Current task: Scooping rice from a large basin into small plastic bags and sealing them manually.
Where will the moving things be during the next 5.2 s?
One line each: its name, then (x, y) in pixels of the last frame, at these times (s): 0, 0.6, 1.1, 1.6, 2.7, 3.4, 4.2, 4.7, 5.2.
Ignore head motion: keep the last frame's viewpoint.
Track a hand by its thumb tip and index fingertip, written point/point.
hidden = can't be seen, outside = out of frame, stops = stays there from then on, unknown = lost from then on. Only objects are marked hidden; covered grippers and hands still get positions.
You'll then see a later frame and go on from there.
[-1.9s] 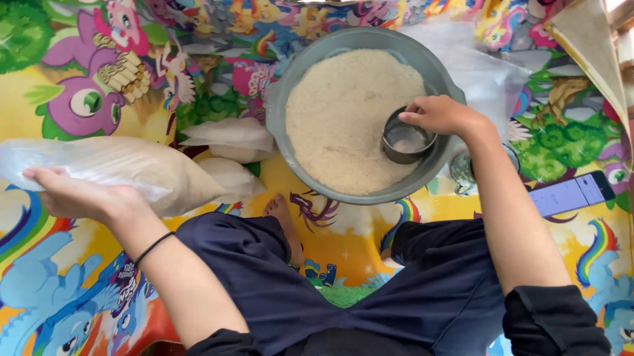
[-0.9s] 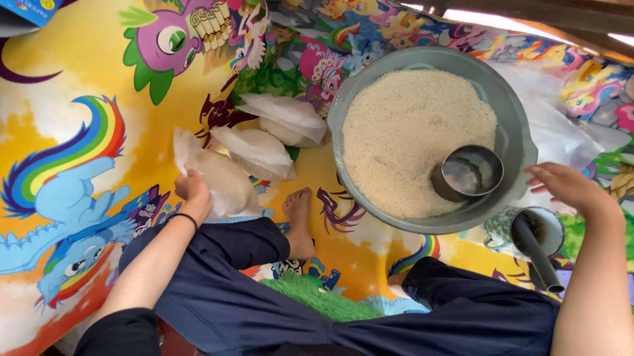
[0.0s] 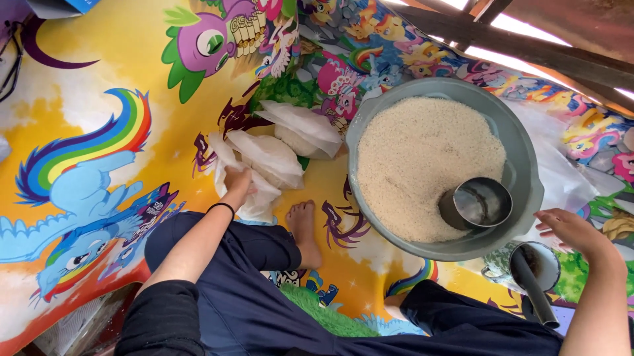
plastic bag of rice: (243, 188) (266, 164) stops
metal measuring cup: (477, 204) (477, 204) (467, 191) (463, 157) (396, 159) (412, 171) (414, 170) (425, 160) (457, 143)
green and white marbled mug: (525, 267) (525, 267) (525, 267) (525, 267) (525, 267) (525, 267) (525, 267) (525, 267) (610, 243)
dark grey pipe: (533, 288) (533, 288) (533, 288) (545, 278) outside (558, 234) stops
left hand: (247, 169)/(237, 169) (345, 150)/(343, 128) (449, 196)/(435, 202) (435, 160)/(421, 165) (369, 155)/(369, 160) (385, 169)/(373, 150) (386, 168)/(375, 152) (400, 154)/(391, 142) (415, 143)/(423, 128)
right hand: (539, 213)/(537, 221) (557, 241)/(553, 248) (529, 287)/(532, 296) (522, 289)/(520, 297) (582, 285)/(581, 313) (484, 244)/(491, 256) (459, 266)/(455, 270) (503, 251)/(494, 263) (606, 244)/(597, 242)

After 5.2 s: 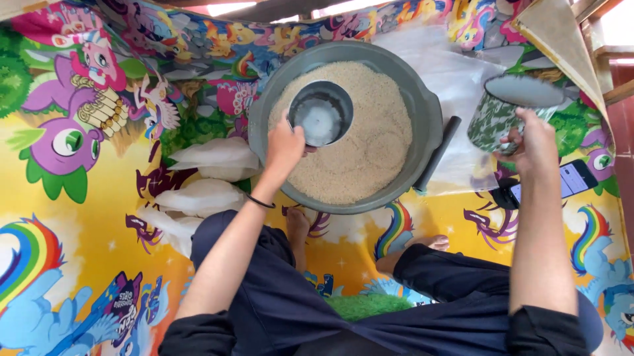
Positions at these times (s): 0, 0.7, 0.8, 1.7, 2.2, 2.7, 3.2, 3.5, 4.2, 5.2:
metal measuring cup: (321, 114) (311, 63) (307, 62) (289, 70) (299, 68) (301, 67) (299, 67) (306, 70) (322, 61) (320, 74)
green and white marbled mug: (512, 114) (427, 91) (421, 83) (375, 85) (357, 97) (350, 124) (400, 83) (398, 90) (389, 104) (373, 134)
left hand: (295, 132)/(299, 114) (294, 93)/(282, 78) (289, 94)/(275, 81) (275, 96)/(266, 81) (280, 92)/(265, 84) (281, 92)/(268, 81) (277, 95)/(262, 81) (282, 99)/(268, 85) (294, 90)/(279, 78) (291, 97)/(278, 83)
right hand: (521, 112)/(516, 114) (405, 115)/(421, 111) (398, 115)/(411, 108) (352, 108)/(353, 110) (343, 127)/(346, 126) (357, 146)/(360, 152) (398, 114)/(397, 120) (401, 117)/(400, 122) (372, 122)/(373, 110) (365, 160)/(375, 154)

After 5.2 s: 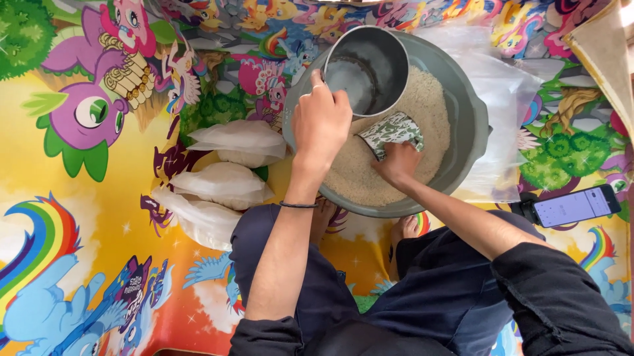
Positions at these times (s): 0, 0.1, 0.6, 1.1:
metal measuring cup: (366, 72) (366, 75) (354, 73) (331, 78)
green and white marbled mug: (390, 135) (389, 139) (378, 143) (385, 137)
left hand: (333, 95)/(314, 75) (332, 97)/(316, 78) (319, 95)/(305, 76) (303, 100)/(287, 79)
right hand: (377, 161)/(388, 156) (374, 159)/(389, 163) (370, 161)/(389, 164) (403, 152)/(415, 159)

